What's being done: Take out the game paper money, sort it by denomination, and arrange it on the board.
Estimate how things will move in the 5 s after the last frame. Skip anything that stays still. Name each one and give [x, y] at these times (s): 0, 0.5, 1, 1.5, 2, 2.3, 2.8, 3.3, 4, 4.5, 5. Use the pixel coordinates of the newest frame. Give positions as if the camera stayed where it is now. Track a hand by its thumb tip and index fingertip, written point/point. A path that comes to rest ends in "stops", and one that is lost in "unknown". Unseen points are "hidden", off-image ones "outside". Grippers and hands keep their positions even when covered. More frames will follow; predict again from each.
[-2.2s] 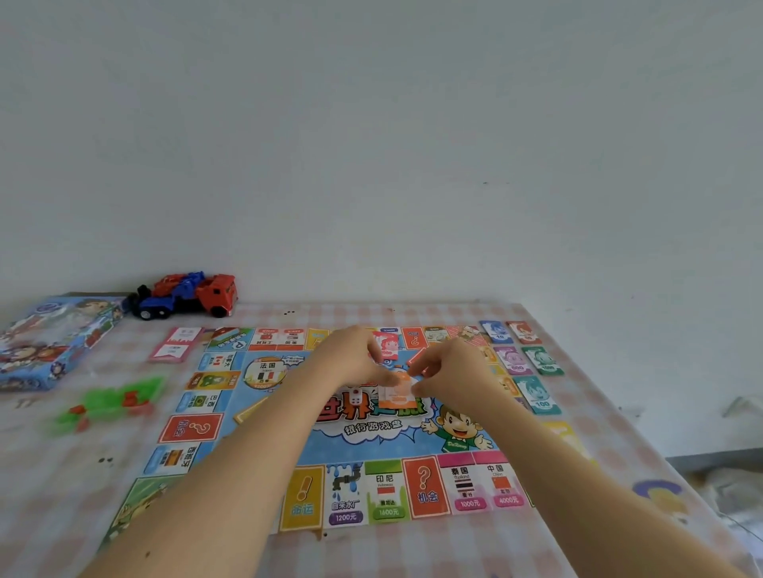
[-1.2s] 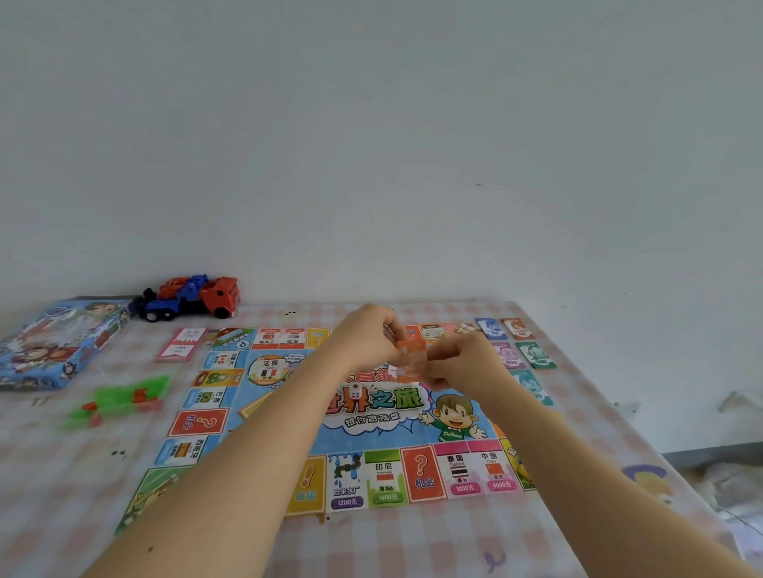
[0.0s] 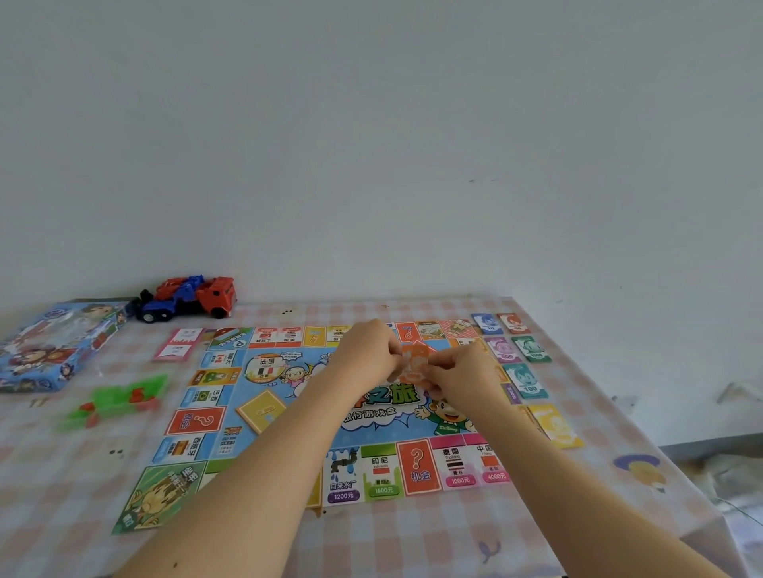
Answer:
orange play banknote: [412, 364] [483, 339] [564, 368] [554, 382] stops
reddish-brown play banknote: [398, 361] [398, 361] [398, 361] [398, 361] [398, 363] [398, 364] [397, 360] [476, 328] [515, 316] [514, 322] [512, 322]
left hand: [401, 359]/[401, 373] [476, 338]/[473, 348] [522, 349]/[527, 347] [528, 369]/[546, 372] [451, 341]/[455, 331] [409, 369]/[403, 340] [405, 343]/[399, 339] [472, 311]/[467, 314] [493, 315]/[508, 302] [496, 316]/[509, 308] [396, 315]/[395, 300]
right hand: [425, 363]/[420, 373] [496, 337]/[500, 334] [583, 371]/[578, 363] [580, 384]/[562, 377] [490, 352]/[477, 344] [442, 353]/[434, 345] [444, 345]/[438, 338] [484, 333]/[489, 327] [527, 314]/[523, 310] [527, 313]/[519, 312] [419, 322]/[409, 313]

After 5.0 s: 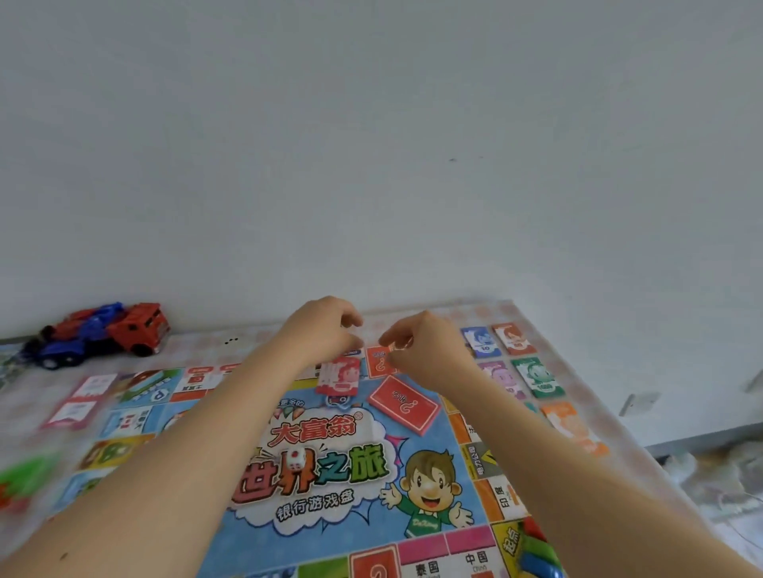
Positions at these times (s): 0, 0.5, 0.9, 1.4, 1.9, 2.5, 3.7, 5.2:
pink-red play banknote: [339, 377] [340, 377] [336, 356] [320, 382] [324, 371] [316, 371] [649, 501] [620, 495]
left hand: [363, 342]/[363, 319] [348, 381]/[334, 354] [339, 361]/[328, 335] [312, 367]/[329, 357] [305, 358]/[304, 378] [300, 362]/[297, 383] [588, 477]/[595, 454] [597, 493]/[615, 480]
right hand: [392, 351]/[379, 338] [364, 357]/[355, 338] [348, 360]/[345, 349] [329, 379]/[323, 377] [329, 362]/[320, 366] [330, 360]/[330, 378] [669, 504]/[683, 517] [676, 507]/[646, 504]

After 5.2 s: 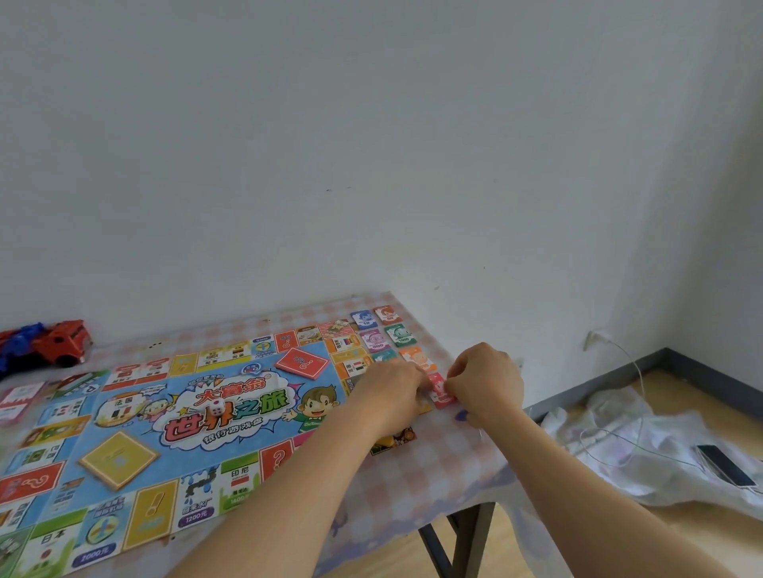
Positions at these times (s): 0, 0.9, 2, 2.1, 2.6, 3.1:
left hand: [419, 385]/[436, 380] [183, 397]/[194, 363] [53, 471]/[72, 464] [54, 473]/[74, 463] [0, 420]/[22, 391] [37, 382]/[43, 372]
right hand: [464, 385]/[448, 387] [242, 409]/[238, 386] [210, 435]/[218, 416] [211, 436]/[219, 417] [183, 390]/[170, 375] [151, 373]/[142, 358]

